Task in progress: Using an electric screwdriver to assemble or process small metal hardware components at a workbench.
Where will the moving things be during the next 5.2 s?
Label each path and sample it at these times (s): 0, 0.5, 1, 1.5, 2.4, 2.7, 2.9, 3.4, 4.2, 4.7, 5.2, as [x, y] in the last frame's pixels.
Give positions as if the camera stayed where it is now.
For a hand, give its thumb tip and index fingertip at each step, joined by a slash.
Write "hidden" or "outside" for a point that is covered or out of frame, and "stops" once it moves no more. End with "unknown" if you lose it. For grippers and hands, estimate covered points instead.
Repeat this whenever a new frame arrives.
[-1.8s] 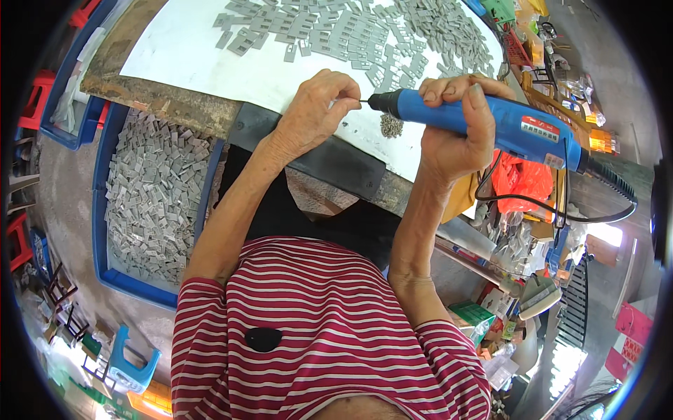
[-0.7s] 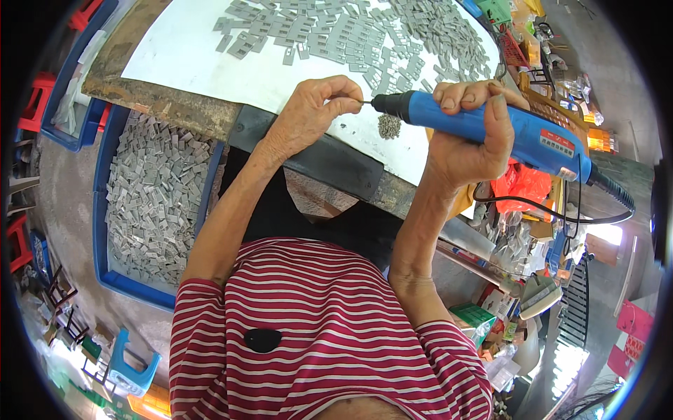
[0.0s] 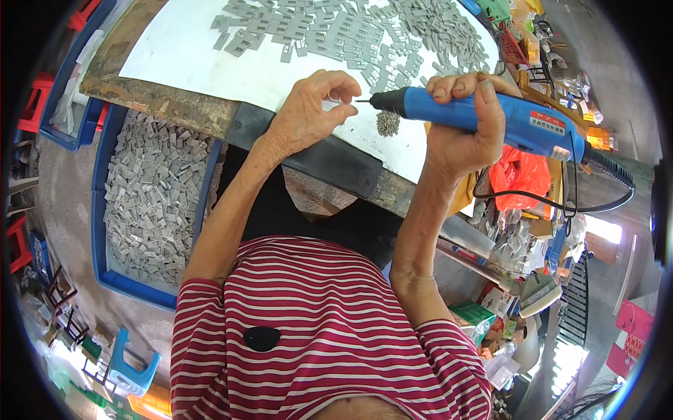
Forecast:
blue electric screwdriver: [487, 115] [470, 82] [452, 67] [445, 64] [435, 58] [433, 54] [433, 54] [428, 53] [488, 108] [476, 128] [468, 126]
small gray metal plate: [332, 100] [341, 100] [343, 102] [343, 102] [343, 103] [344, 101] [344, 102] [343, 105] [340, 100] [251, 94] hidden
left hand: [355, 112]/[354, 98] [337, 104]/[339, 91] [336, 103]/[340, 97] [336, 104]/[341, 96] [335, 101]/[335, 94] [337, 104]/[333, 98] [336, 103]/[332, 99] [337, 104]/[333, 100] [339, 103]/[334, 97] [257, 99]/[249, 89] [140, 174]/[138, 165]
right hand: [484, 86]/[488, 74] [430, 52]/[445, 47] [407, 41]/[420, 40] [401, 41]/[414, 37] [375, 49]/[390, 36] [374, 50]/[389, 37] [370, 51]/[384, 37] [361, 58]/[377, 42] [447, 90]/[466, 62] [442, 110]/[450, 89] [434, 110]/[441, 92]

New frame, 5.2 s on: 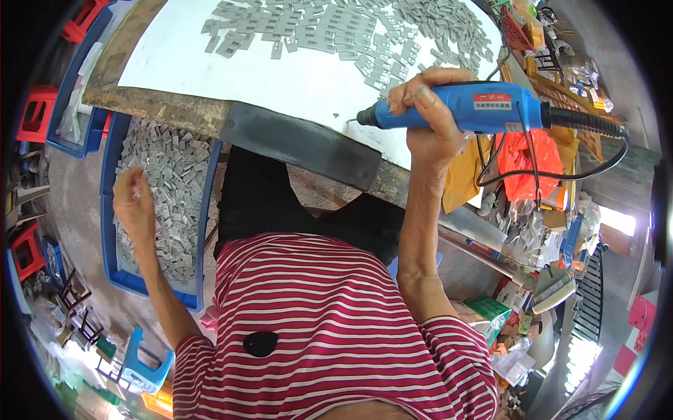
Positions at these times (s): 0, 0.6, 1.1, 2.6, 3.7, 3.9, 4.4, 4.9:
blue electric screwdriver: [463, 108] [488, 133] [483, 132] [481, 123] [493, 143] [490, 143] [477, 140] [476, 138]
left hand: [144, 176]/[141, 168] [359, 128]/[351, 109] [356, 123]/[348, 113] [353, 127]/[351, 114] outside outside outside outside
right hand: [424, 94]/[431, 74] [485, 116]/[495, 92] [482, 115]/[491, 91] [470, 102]/[480, 81] [478, 125]/[485, 101] [471, 123]/[480, 99] [454, 120]/[463, 96] [446, 115]/[461, 98]

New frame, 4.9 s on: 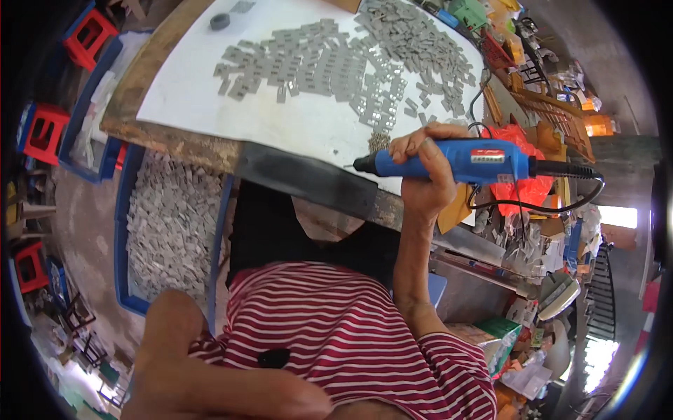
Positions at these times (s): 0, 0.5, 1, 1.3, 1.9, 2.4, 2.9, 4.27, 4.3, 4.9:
blue electric screwdriver: [452, 161] [456, 161] [452, 162] [456, 160] [461, 157] [458, 158] [454, 158] [404, 79] [403, 78] [387, 74]
small gray metal plate: [281, 94] [281, 94] [281, 94] [281, 94] hidden hidden hidden [318, 128] stops
right hand: [424, 145]/[436, 128] [424, 146]/[432, 126] [422, 147]/[435, 130] [433, 147]/[441, 125] [439, 143]/[447, 122] [437, 141]/[445, 123] [433, 146]/[440, 127] [361, 69]/[376, 59] [357, 69]/[373, 58] [339, 69]/[352, 56]

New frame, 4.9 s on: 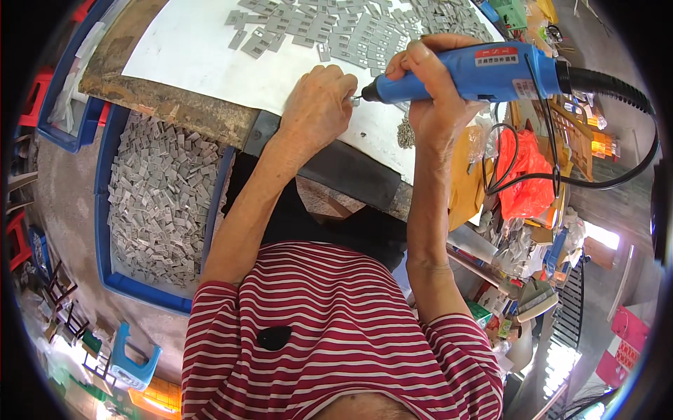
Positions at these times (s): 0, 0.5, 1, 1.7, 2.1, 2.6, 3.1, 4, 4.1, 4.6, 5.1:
blue electric screwdriver: [466, 75] [458, 72] [448, 72] [454, 73] [457, 82] [509, 137] [500, 169] [490, 176] [486, 175] [489, 182] [501, 182]
small bunch of gray metal plates: [256, 45] [256, 45] [256, 45] [256, 45] [256, 45] [256, 45] [256, 45] [256, 45] [259, 48] [293, 71] [320, 88]
left hand: [344, 102]/[349, 95] [344, 103]/[348, 94] [345, 102]/[347, 95] [344, 104]/[342, 98] [350, 105]/[348, 96] [353, 106]/[352, 97] [230, 134]/[225, 121] [253, 49]/[260, 27] [254, 52]/[262, 30] [289, 74]/[296, 52] [313, 91]/[318, 67]
right hand: [412, 50]/[428, 39] [402, 48]/[419, 42] [379, 58]/[401, 47] [377, 67]/[398, 50] [391, 84]/[413, 57] [488, 124]/[508, 96] [484, 162]/[499, 136] [477, 174]/[486, 145] [471, 172]/[483, 145] [472, 175]/[482, 149] [480, 166]/[494, 145]

